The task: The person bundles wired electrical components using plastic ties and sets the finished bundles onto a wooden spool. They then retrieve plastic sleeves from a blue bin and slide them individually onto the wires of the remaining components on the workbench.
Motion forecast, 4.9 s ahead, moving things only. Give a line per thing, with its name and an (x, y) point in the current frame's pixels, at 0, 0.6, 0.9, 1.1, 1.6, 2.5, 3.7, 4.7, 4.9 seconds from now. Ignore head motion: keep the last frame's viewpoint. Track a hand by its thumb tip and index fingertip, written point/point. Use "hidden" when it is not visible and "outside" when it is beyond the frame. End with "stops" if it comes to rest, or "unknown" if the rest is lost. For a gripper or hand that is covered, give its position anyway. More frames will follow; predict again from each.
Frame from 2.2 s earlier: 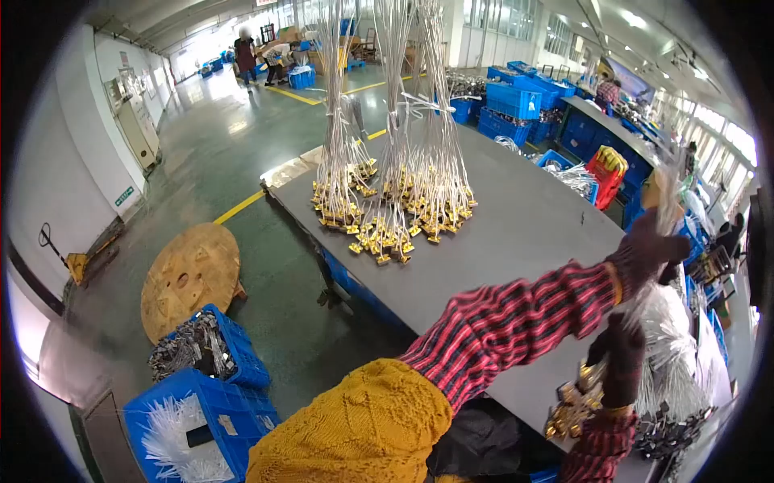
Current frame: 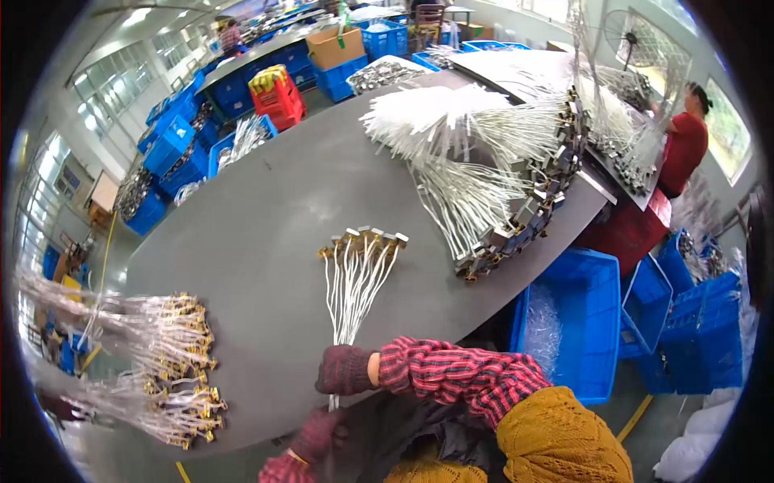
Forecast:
bundle of white wires with brass terminals: (351, 312) (351, 289) (350, 292) (347, 295) (347, 363) (363, 405) (363, 416) (362, 411) (364, 408)
single white plastic tie: hidden hidden hidden (431, 153) (329, 436) (346, 429) (373, 439) (386, 452) (364, 448)
left hand: (340, 417)/(343, 418) (355, 406)/(363, 399) (353, 404)/(363, 404) (354, 399)/(360, 408) (357, 436)/(370, 449) (358, 457)/(369, 452) (333, 465)/(327, 452) (344, 452)/(338, 437) (327, 454)/(334, 451)
right hand: (338, 382)/(328, 382) (435, 154)/(450, 156) (445, 159)/(447, 158) (421, 177)/(424, 180) (365, 417)/(359, 416) (373, 411)/(376, 414) (374, 444)/(366, 444) (370, 447)/(371, 438) (405, 444)/(407, 442)

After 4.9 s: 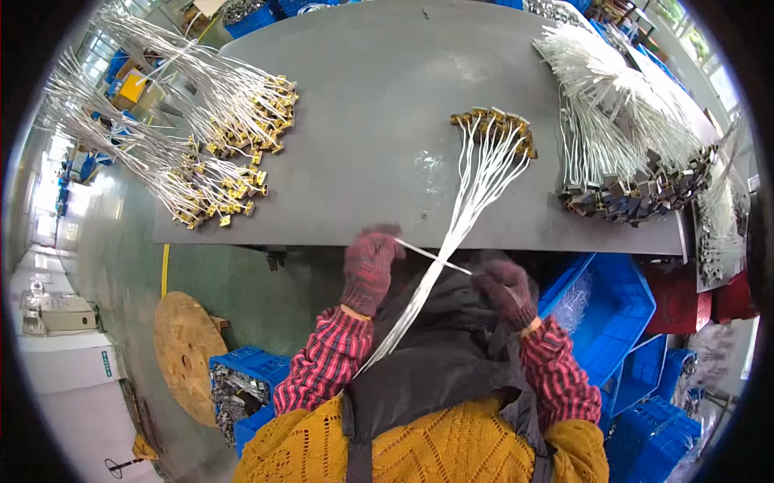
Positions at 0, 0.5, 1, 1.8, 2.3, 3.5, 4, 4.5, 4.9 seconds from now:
bundle of white wires with brass terminals: (467, 211) (477, 204) (447, 234) (451, 217) (361, 191) (80, 156) (87, 135) (99, 110) (103, 99)
tied bundle of white wires with brass terminals: hidden hidden (191, 183) (191, 183) (191, 183) (151, 133) (164, 122) (166, 117) (166, 101)
tied bundle of white wires with brass terminals: (145, 163) (145, 163) (145, 163) (145, 163) (145, 163) (145, 163) (136, 164) (139, 153) (173, 117)
single white plastic tie: (435, 257) (445, 250) (436, 256) (424, 263) (412, 194) hidden hidden hidden hidden
left hand: (400, 238)/(406, 240) (426, 262)/(436, 257) (411, 294)/(414, 285) (393, 247)/(393, 246) (165, 254)/(173, 248) (61, 205)/(64, 195) (64, 144)/(59, 137) (83, 132)/(80, 121) (98, 100)/(97, 90)
right hand: (471, 279)/(472, 279) (431, 279)/(432, 270) (428, 305)/(419, 296) (458, 286)/(453, 273) (392, 167)/(369, 148) (76, 171)/(82, 141) (83, 169)/(90, 118) (89, 141)/(95, 125) (99, 93)/(105, 65)

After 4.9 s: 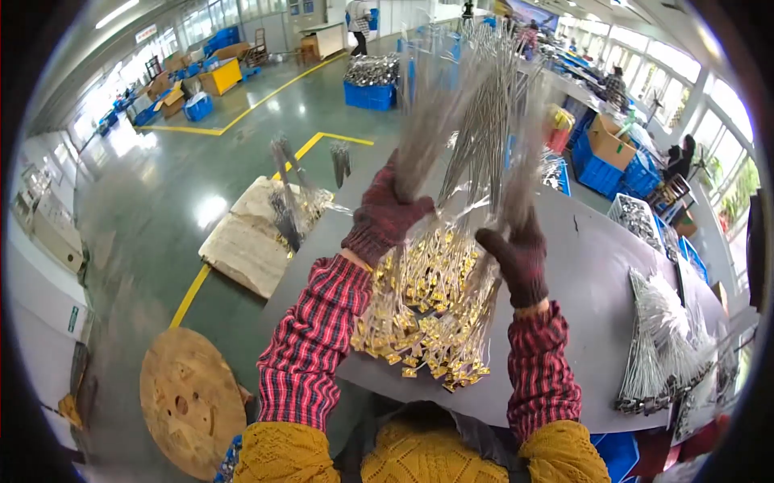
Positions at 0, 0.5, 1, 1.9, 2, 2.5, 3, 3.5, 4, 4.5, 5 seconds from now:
bundle of white wires with brass terminals: (496, 254) (430, 299) (169, 412) (108, 407) (111, 416) (112, 442) (148, 432) (156, 426) (161, 431) stops
tied bundle of white wires with brass terminals: (478, 272) (468, 283) (262, 351) (134, 396) (136, 406) (127, 439) (159, 435) (168, 433) (171, 430) (171, 430) hidden
tied bundle of white wires with brass terminals: (393, 235) (464, 273) (300, 324) (130, 405) (130, 414) (121, 446) (160, 447) (167, 444) (170, 440) (170, 440) hidden
thick tied bundle of white wires with brass terminals: (460, 217) (475, 260) (346, 278) (142, 388) (142, 398) (128, 436) (154, 427) (164, 425) (167, 425) (167, 425) hidden
single white plastic tie: hidden hidden hidden hidden hidden hidden (152, 420) (159, 416) (123, 412) hidden hidden
left hand: (433, 205)/(405, 161) (476, 270)/(460, 208) (208, 388)/(181, 314) (93, 403)/(92, 395) (97, 414)/(96, 407) (113, 452)/(109, 446) (164, 430)/(158, 430) (172, 427)/(165, 426) (150, 414)/(150, 413) (129, 394)/(128, 394) (232, 481)/(246, 479)
right hand: (484, 229)/(511, 192) (499, 207)/(494, 191) (240, 310)/(242, 273) (110, 388)/(108, 386) (111, 400)/(110, 400) (104, 445)/(104, 449) (165, 427)/(166, 428) (172, 422)/(171, 423) (132, 407)/(135, 414) (122, 376)/(124, 379) (175, 466)/(178, 463)

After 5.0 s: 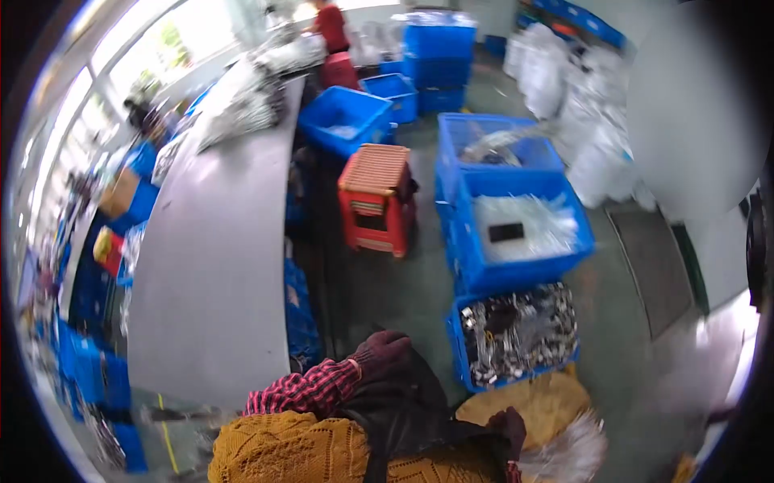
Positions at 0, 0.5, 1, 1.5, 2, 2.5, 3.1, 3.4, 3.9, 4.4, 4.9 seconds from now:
bunch of white plastic ties: (230, 103) (230, 103) (230, 103) (230, 103) (230, 103) (230, 103) (210, 115) (220, 104) (223, 115) (219, 127) (219, 127)
red and orange plastic stool: (377, 197) (377, 197) (377, 197) (372, 185) (364, 170) (366, 150) stops
left hand: (406, 348)/(405, 343) (292, 234)/(298, 239) (295, 162)/(297, 167) (273, 147)/(275, 154) (232, 143)/(234, 147) (209, 103)/(209, 105) (239, 74)/(239, 75) (244, 70)/(244, 77) (246, 86)/(248, 87) (229, 106)/(223, 108) (231, 109)/(226, 115)
right hand: (510, 416)/(504, 416) (398, 242)/(399, 243) (391, 172)/(394, 169) (368, 141)/(369, 140) (343, 127)/(350, 126) (284, 63)/(285, 64) (274, 65)/(273, 67) (282, 57)/(279, 61) (256, 62)/(254, 60) (262, 84)/(259, 85) (266, 74)/(263, 75)

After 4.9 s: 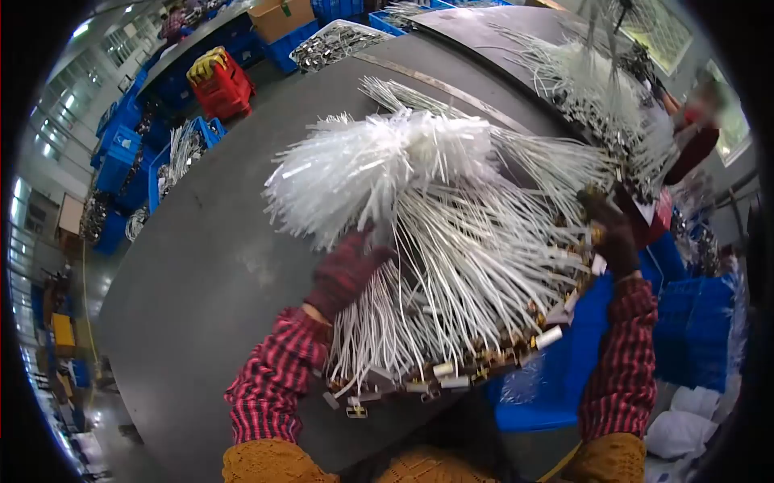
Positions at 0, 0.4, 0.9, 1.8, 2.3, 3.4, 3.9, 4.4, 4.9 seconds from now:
bunch of white plastic ties: (369, 167) (413, 144) (644, 26) (612, 249) stops
large bundle of white wires with metal blocks: (472, 278) (472, 278) (472, 278) (472, 278) (456, 301) (483, 270) stops
large blue plastic bin: (556, 368) (577, 364) (577, 352) (542, 360) stops
handful of clear plastic sleeves: hidden hidden hidden hidden hidden hidden hidden (548, 390) (566, 379)
left hand: (378, 250)/(363, 226) (433, 159)/(421, 108) unknown
right hand: (593, 232)/(586, 213) (650, 384)/(642, 377) (624, 395)/(619, 389) (553, 449)/(573, 425) (514, 353)/(546, 336) (529, 378)/(541, 362) (537, 383)/(543, 379) (542, 404)/(548, 396) (570, 401)/(586, 385)

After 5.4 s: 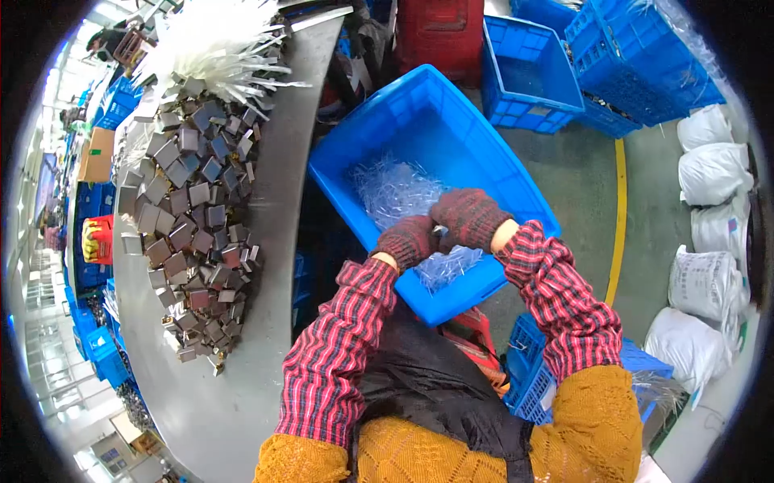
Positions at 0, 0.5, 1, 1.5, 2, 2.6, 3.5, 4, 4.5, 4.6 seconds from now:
handful of clear plastic sleeves: (433, 229) (405, 225) (348, 260) (318, 395) (348, 470) outside (305, 479) outside (312, 480) (310, 481)
left hand: (436, 247)/(432, 231) (422, 231)/(422, 236) (370, 265)/(380, 273) (333, 406)/(344, 403) (361, 478)/(364, 464) outside/(366, 480) (286, 477)/(286, 468) outside/(310, 472) outside/(315, 473) outside/(316, 478)
right hand: (448, 249)/(440, 219) (436, 238)/(442, 252) (377, 284)/(392, 272) (305, 374)/(307, 369) (334, 474)/(317, 456) outside outside/(331, 476) outside outside (288, 469)/(266, 457)

